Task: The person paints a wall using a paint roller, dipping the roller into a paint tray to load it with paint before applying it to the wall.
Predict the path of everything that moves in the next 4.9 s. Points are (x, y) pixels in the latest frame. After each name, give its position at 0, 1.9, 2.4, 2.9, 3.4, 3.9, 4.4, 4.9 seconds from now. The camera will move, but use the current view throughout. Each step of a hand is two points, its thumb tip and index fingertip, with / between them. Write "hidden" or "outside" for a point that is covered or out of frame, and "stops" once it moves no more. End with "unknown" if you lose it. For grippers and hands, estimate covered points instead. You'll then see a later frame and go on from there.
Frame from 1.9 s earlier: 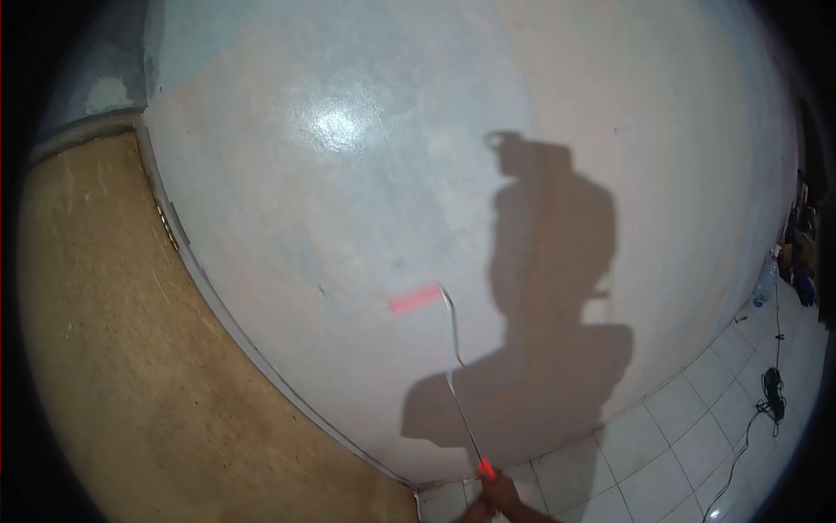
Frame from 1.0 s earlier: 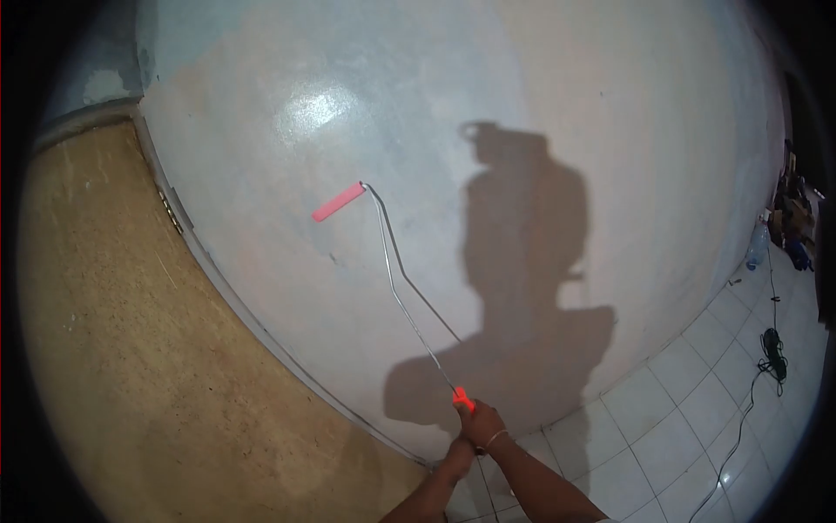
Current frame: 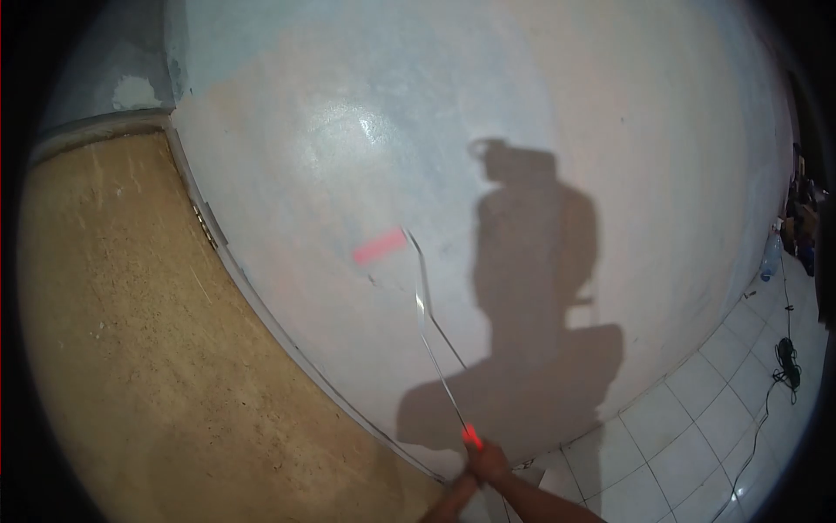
pink paint roller with long metal shaft and orange handle: (425, 339) (475, 295) (542, 362) (536, 351) (516, 344) (504, 324) (519, 242) (503, 210)
left hand: (474, 451)/(483, 454) (518, 439)/(521, 434) (571, 452)/(572, 447) (570, 431)/(567, 422) (552, 423)/(551, 414) (542, 414)/(545, 410) (573, 389)/(576, 386) (580, 367)/(582, 365)
right hand: (467, 442)/(474, 448) (512, 412)/(513, 421) (562, 451)/(563, 459) (566, 429)/(566, 440) (547, 419)/(548, 426) (533, 408)/(536, 418) (564, 356)/(566, 372) (579, 328)/(578, 341)

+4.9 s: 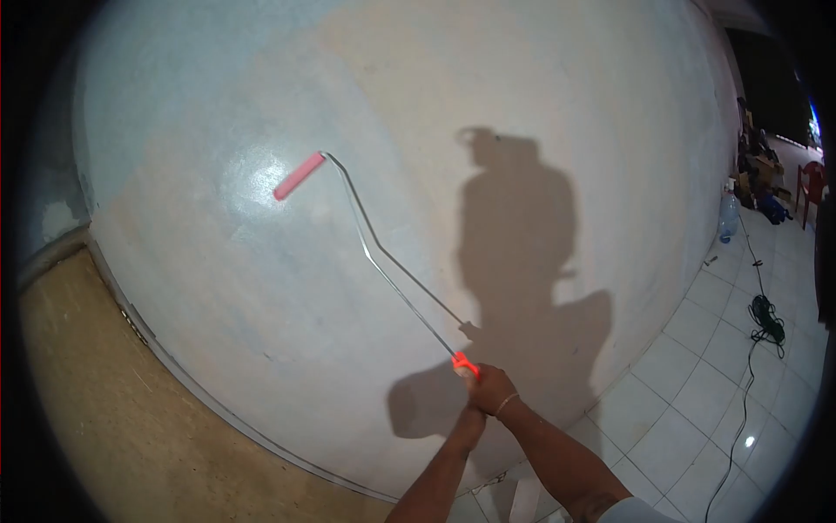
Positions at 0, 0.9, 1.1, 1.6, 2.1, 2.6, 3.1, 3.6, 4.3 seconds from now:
pink paint roller with long metal shaft and orange handle: (378, 267) (465, 345) (402, 248) (385, 220) (426, 304) (446, 366) (401, 343) (306, 253) (362, 345)
left hand: (489, 409)/(495, 404) (527, 440)/(526, 432) (496, 392)/(503, 387) (474, 374)/(480, 371) (501, 418)/(500, 409) (497, 425)/(490, 415) (468, 427)/(464, 417) (411, 403)/(414, 395) (444, 452)/(447, 443)
right hand: (468, 380)/(476, 387) (516, 428)/(521, 434) (486, 360)/(490, 371) (460, 334)/(465, 350) (492, 403)/(496, 412) (489, 434)/(494, 437) (452, 422)/(461, 426) (371, 367)/(392, 382) (422, 438)/(436, 442)

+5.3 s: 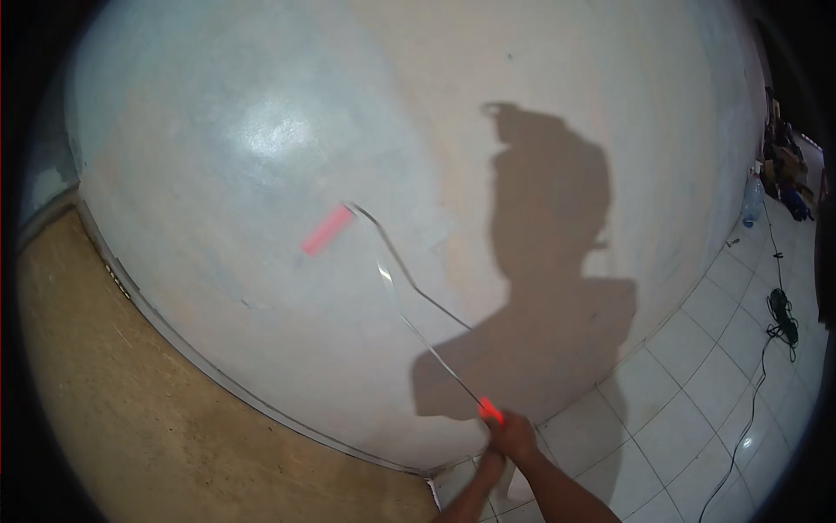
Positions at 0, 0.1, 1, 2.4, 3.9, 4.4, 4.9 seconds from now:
pink paint roller with long metal shaft and orange handle: (406, 320) (369, 275) (490, 373) (437, 266) hidden hidden (451, 436)
left hand: (507, 440)/(509, 430) (501, 404)/(506, 398) (530, 457)/(530, 450) (521, 413)/(526, 411) unknown
right hand: (487, 418)/(498, 423) (478, 383)/(490, 388) (529, 447)/(532, 456) (508, 383)/(512, 392) unknown

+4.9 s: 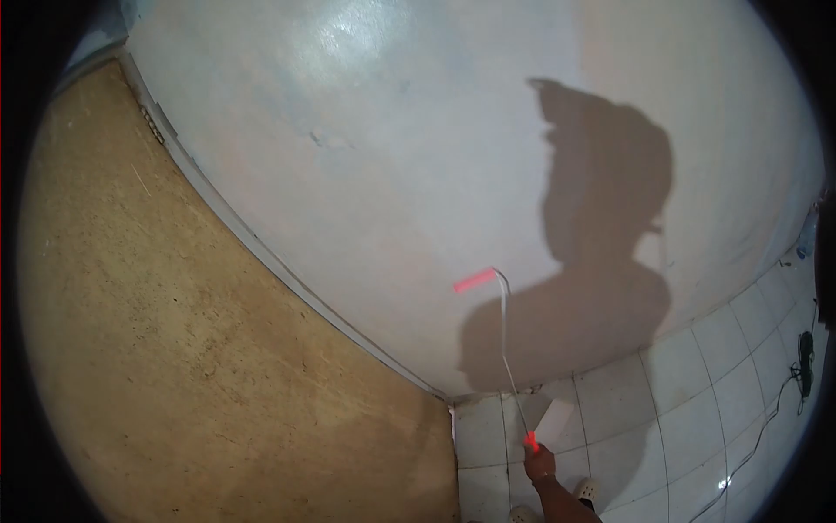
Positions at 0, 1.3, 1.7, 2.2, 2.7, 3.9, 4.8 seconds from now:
pink paint roller with long metal shaft and orange handle: (504, 358) (575, 437) (570, 424) (565, 425) (563, 423) (558, 405) (551, 391)
left hand: outside (530, 519)/(519, 516) outside outside outside outside (525, 522)/outside
right hand: (521, 441)/(526, 448) (605, 477)/(617, 476) (596, 439)/(597, 440) (586, 442)/(590, 442) (592, 450)/(598, 450) (586, 423)/(589, 423) (577, 397)/(578, 397)

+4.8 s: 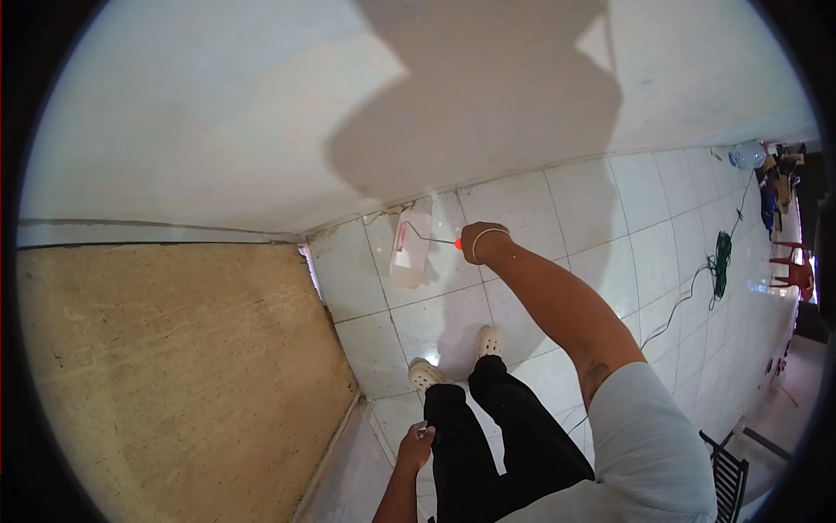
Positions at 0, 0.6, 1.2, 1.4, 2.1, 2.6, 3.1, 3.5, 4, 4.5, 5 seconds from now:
pink paint roller with long metal shaft and orange handle: (431, 239) (428, 248) (446, 260) (446, 265) (425, 270) (427, 272) (431, 286) (437, 291) (559, 297) (749, 112) (670, 136)
left hand: (432, 430)/(423, 425) (434, 431)/(425, 427) (436, 432)/(427, 428) (436, 433)/(427, 429) (422, 444)/(416, 439) (418, 443)/(412, 438) (420, 449)/(413, 443) (412, 457)/(402, 449) (394, 468)/(387, 451) (408, 487)/(398, 460) (506, 417)/(479, 397)
right hand: (476, 251)/(476, 249) (467, 262)/(468, 261) (495, 279)/(494, 278) (485, 279)/(485, 278) (462, 280)/(463, 277) (460, 284)/(462, 282) (468, 302)/(469, 299) (518, 344)/(528, 333) (596, 461)/(604, 438) (677, 429)/(680, 400) (657, 377)/(664, 352)

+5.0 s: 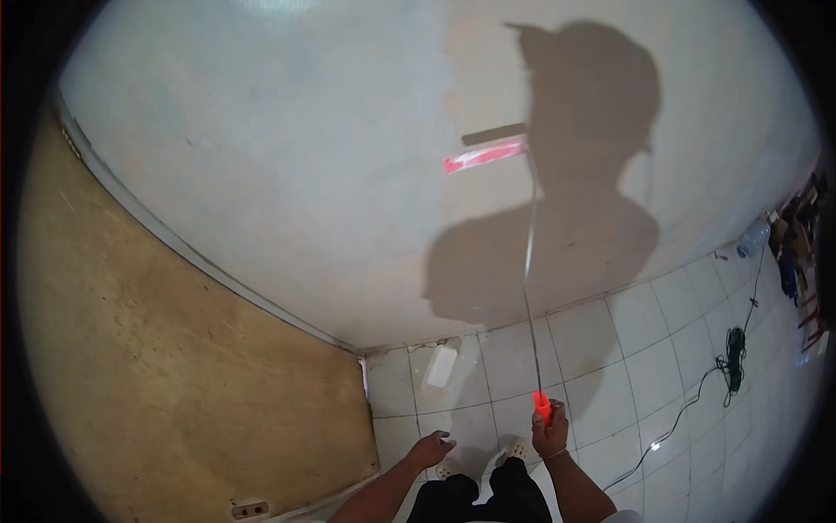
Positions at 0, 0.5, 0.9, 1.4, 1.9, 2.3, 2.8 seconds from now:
pink paint roller with long metal shaft and orange handle: (528, 288) (528, 300) (506, 297) (488, 296) (470, 267) (480, 239) (481, 244)
small translucent plastic paint tray: (441, 366) (441, 366) (443, 366) (453, 379) (458, 392) (455, 398) (459, 401)
left hand: (453, 444)/(443, 436) (443, 398)/(418, 379) (452, 387)/(428, 365) (450, 396)/(437, 375) (454, 409)/(437, 389) (442, 412)/(433, 399) (441, 414)/(434, 401)
right hand: (534, 417)/(545, 405) (499, 390)/(506, 382) (492, 376)/(496, 370) (490, 369)/(493, 364) (484, 340)/(488, 333) (485, 317)/(486, 316) (492, 319)/(498, 312)

